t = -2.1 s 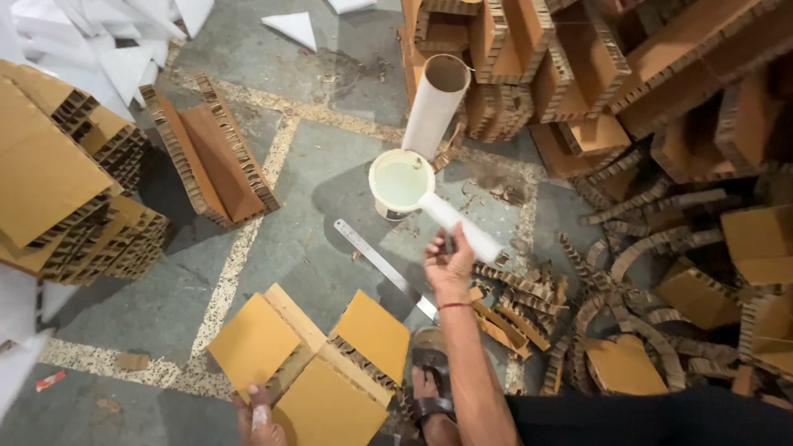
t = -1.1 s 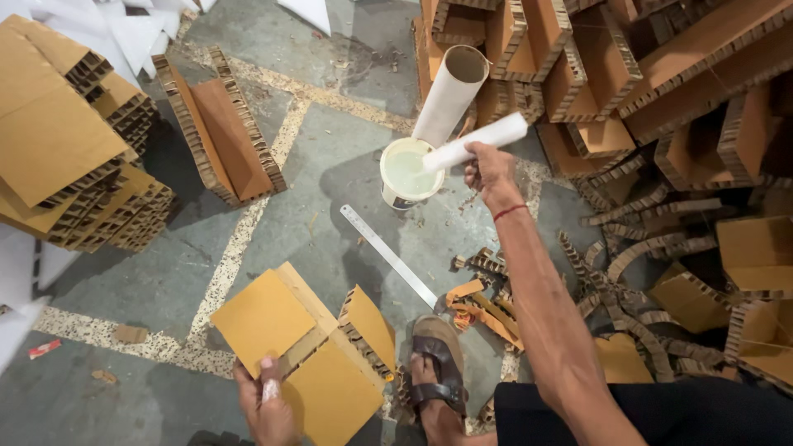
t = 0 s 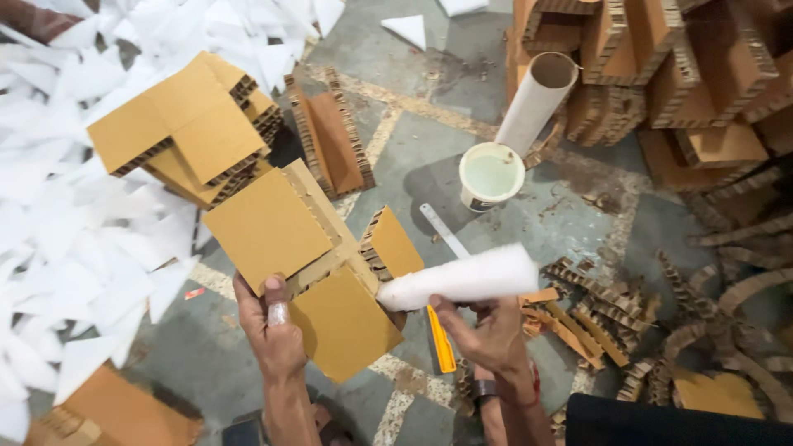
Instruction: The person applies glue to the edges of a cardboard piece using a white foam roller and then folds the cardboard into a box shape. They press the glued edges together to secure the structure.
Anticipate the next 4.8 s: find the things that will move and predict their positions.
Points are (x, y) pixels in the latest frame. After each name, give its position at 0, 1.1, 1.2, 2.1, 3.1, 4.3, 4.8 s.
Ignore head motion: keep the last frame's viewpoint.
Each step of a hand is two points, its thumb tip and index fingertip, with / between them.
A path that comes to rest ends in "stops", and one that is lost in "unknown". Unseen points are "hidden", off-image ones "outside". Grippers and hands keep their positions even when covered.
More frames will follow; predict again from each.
L-shaped honeycomb cardboard piece: (316, 266) (278, 308) (276, 311) (328, 299) (342, 306) (357, 320) (358, 325)
white foam roller: (461, 279) (469, 340) (468, 334) (452, 321) (457, 272) (471, 286) (489, 320)
left hand: (271, 279)/(265, 258) (220, 331)/(230, 303) (221, 333)/(225, 302) (307, 324)/(279, 294) (319, 325)/(312, 297) (325, 323)/(322, 296) (324, 329)/(323, 296)
right hand: (436, 302)/(440, 285) (443, 374)/(432, 359) (438, 365)/(442, 344) (403, 307)/(406, 282) (415, 289)/(420, 262) (431, 307)/(430, 289) (441, 306)/(439, 277)

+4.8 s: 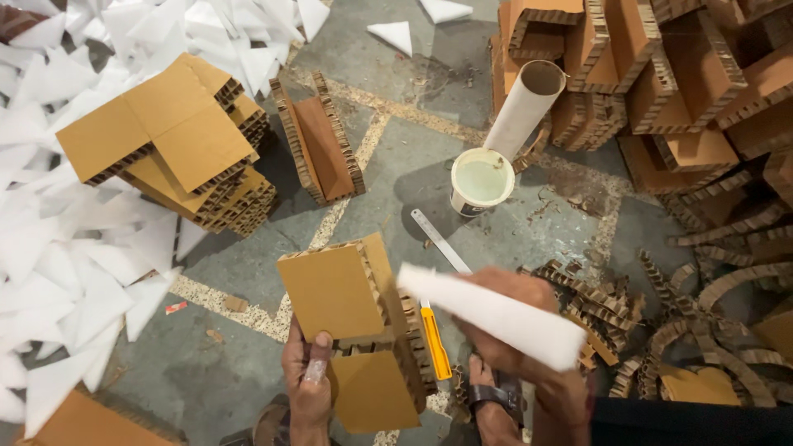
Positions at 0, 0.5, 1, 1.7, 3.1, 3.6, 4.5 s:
L-shaped honeycomb cardboard piece: (357, 328) (353, 329) (352, 330) (358, 346) (357, 348) (357, 349) (362, 363)
white foam roller: (493, 316) (482, 337) (489, 289) (469, 238) (487, 352) (507, 318) (448, 302)
left hand: (323, 334)/(320, 300) (320, 335)/(318, 301) (320, 340)/(317, 307) (323, 346)/(326, 309) (317, 345)/(330, 311) (313, 346)/(319, 311) (318, 356)/(323, 317)
right hand: (445, 304)/(442, 276) (448, 348)/(426, 301) (438, 307)/(431, 274) (422, 260)/(425, 229) (455, 352)/(438, 316) (542, 339)/(467, 293) (435, 325)/(433, 321)

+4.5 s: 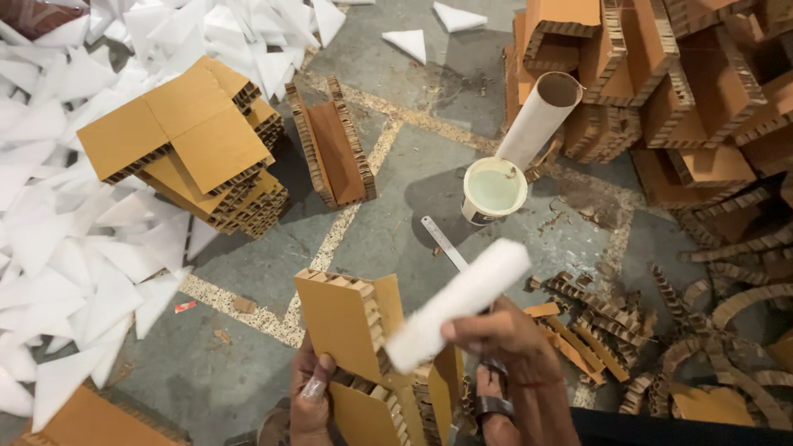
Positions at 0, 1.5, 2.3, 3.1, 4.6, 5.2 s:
L-shaped honeycomb cardboard piece: (369, 365) (377, 366) (355, 350) (271, 333) (312, 290) (338, 285)
white foam roller: (458, 305) (483, 252) (480, 311) (479, 341) (548, 183) (488, 256)
left hand: (326, 356)/(331, 319) (332, 360)/(337, 321) (324, 353)/(321, 316) (223, 368)/(236, 367) (277, 336)/(294, 294) (331, 323)/(337, 301)
right hand: (445, 328)/(443, 324) (454, 275)/(458, 268) (430, 331)/(435, 311) (455, 377)/(445, 356) (537, 192)/(540, 196) (465, 279)/(460, 263)

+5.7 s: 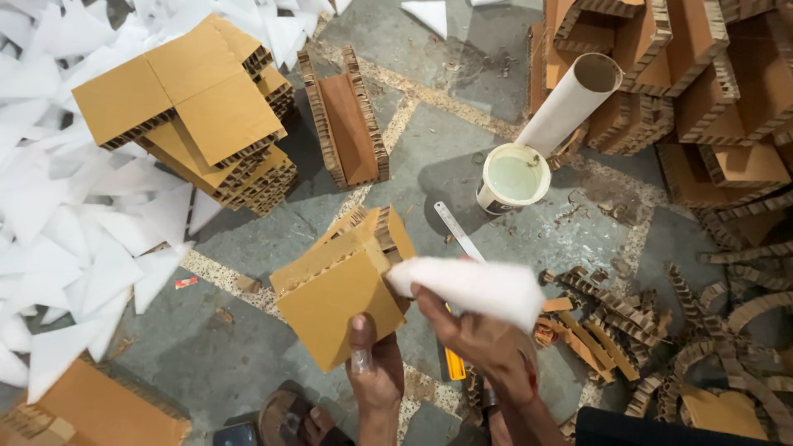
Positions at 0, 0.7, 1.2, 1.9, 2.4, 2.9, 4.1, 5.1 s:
L-shaped honeycomb cardboard piece: (347, 282) (358, 286) (377, 299) (376, 295) (361, 292) (358, 288) (376, 283) (381, 287)
white foam roller: (468, 286) (481, 291) (503, 216) (510, 233) (533, 304) (516, 324) (555, 289) (552, 159)
left hand: (357, 321)/(358, 290) (362, 328)/(367, 297) (376, 335)/(376, 299) (372, 335)/(375, 302) (355, 337)/(369, 298) (346, 331)/(353, 294) (347, 320)/(349, 303) (354, 345)/(348, 347)
right hand: (424, 298)/(423, 276) (437, 309)/(439, 290) (452, 239)/(456, 228) (457, 258)/(462, 242) (470, 320)/(481, 300) (463, 344)/(464, 326) (513, 294)/(512, 290) (537, 178)/(543, 167)

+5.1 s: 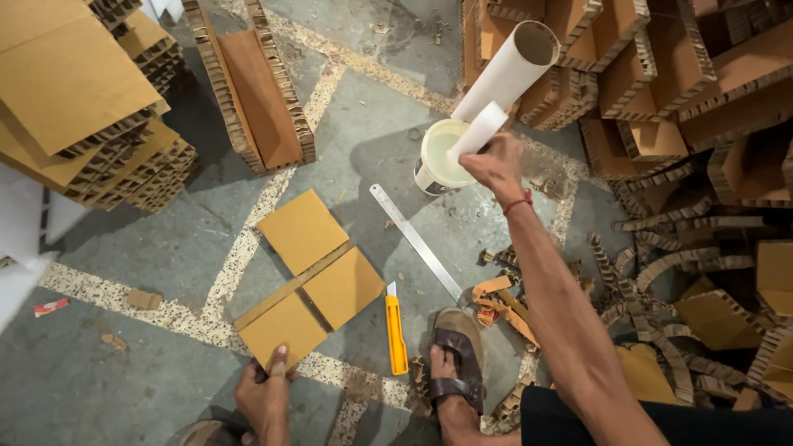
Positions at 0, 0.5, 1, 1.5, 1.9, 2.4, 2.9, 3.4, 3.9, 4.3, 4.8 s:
L-shaped honeycomb cardboard piece: (307, 280) (296, 267) (297, 267) (287, 268) (283, 273) (269, 275) (273, 269) (277, 270) (317, 307) stops
white foam roller: (477, 133) (519, 113) (475, 172) (364, 287) (342, 290) (295, 259) (294, 257) (350, 262) (341, 276) (330, 282) (281, 244)
left hand: (281, 349)/(274, 351) (280, 343)/(274, 344) (290, 335)/(282, 340) (295, 332)/(279, 342) (295, 333)/(278, 345) (290, 332)/(276, 343) (290, 328)/(277, 339) (293, 330)/(277, 341) (321, 364)/(318, 368) (320, 366)/(318, 366) (323, 365)/(315, 362)
right hand: (463, 154)/(469, 141) (499, 130)/(497, 131) (471, 181)/(470, 189) (344, 301)/(348, 295) (320, 304)/(322, 297) (276, 273)/(278, 268) (283, 283)/(282, 263) (344, 297)/(348, 287) (318, 297)/(325, 283) (307, 297)/(315, 288) (262, 262)/(270, 252)

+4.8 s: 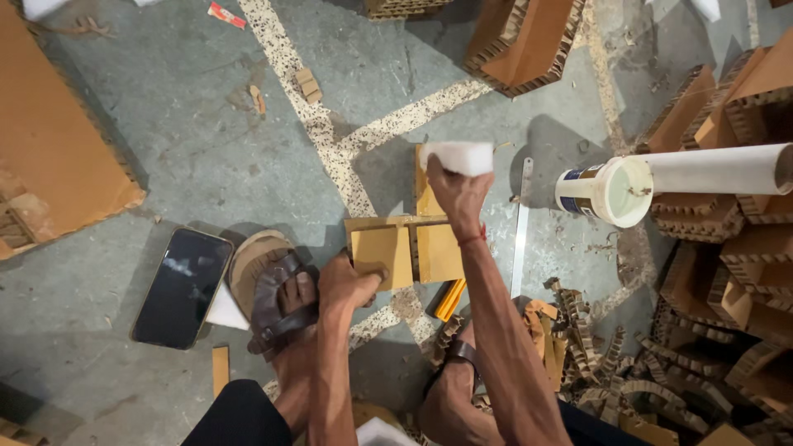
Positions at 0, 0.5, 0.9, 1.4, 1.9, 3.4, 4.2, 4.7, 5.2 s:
L-shaped honeycomb cardboard piece: (413, 225) (410, 222) (409, 218) (403, 213) (400, 181) (396, 182) (397, 175) (417, 195) (376, 179)
white foam roller: (457, 157) (453, 125) (446, 178) (512, 237) (466, 245) (450, 233) (449, 205) (471, 221) (495, 212)
left hand: (383, 271)/(373, 262) (381, 267)/(364, 260) (381, 268)/(365, 262) (363, 168)/(374, 124) (380, 253)/(393, 235) (384, 249)/(387, 234) (386, 240)/(395, 227) (416, 243)/(417, 230) (323, 217)/(328, 196)
right hand: (431, 155)/(439, 153) (429, 145)/(434, 143) (425, 193)/(430, 192) (478, 235)/(480, 226) (440, 240)/(442, 233) (432, 245)/(438, 223) (425, 217)/(433, 203) (411, 209)/(422, 207) (475, 222)/(466, 224)

